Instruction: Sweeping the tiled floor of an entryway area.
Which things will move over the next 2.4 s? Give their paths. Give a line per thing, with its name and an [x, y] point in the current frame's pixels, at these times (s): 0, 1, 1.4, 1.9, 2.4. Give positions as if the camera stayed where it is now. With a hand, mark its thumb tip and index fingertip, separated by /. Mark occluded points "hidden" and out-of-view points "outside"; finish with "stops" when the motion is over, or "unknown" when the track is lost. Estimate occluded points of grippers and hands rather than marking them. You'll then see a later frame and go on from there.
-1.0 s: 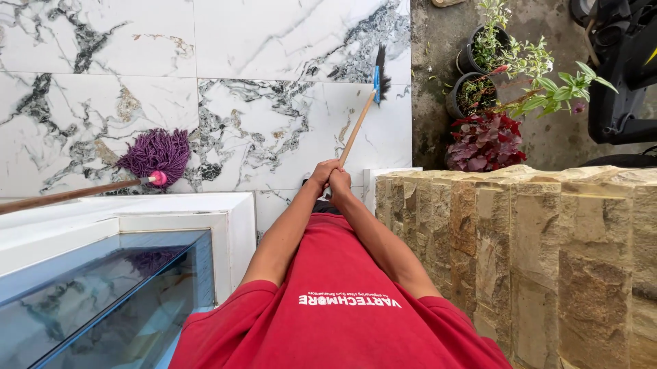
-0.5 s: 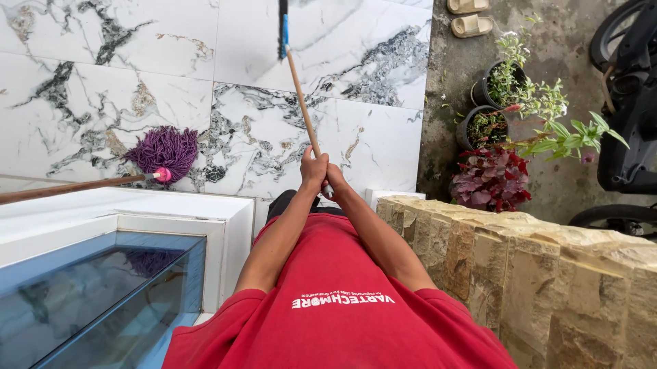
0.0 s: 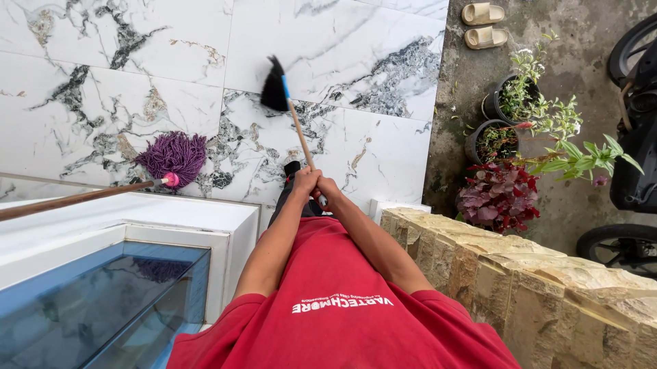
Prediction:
blue and black broom with wooden handle: [298, 125] outside outside outside outside
left hand: [321, 172]/[319, 174] [312, 46]/[314, 53] [286, 27]/[278, 38] [320, 37]/[316, 47] [327, 6]/[323, 19]
right hand: [315, 176]/[313, 183] [308, 45]/[310, 53] [273, 40]/[272, 46] [314, 53]/[306, 56] [317, 15]/[309, 25]

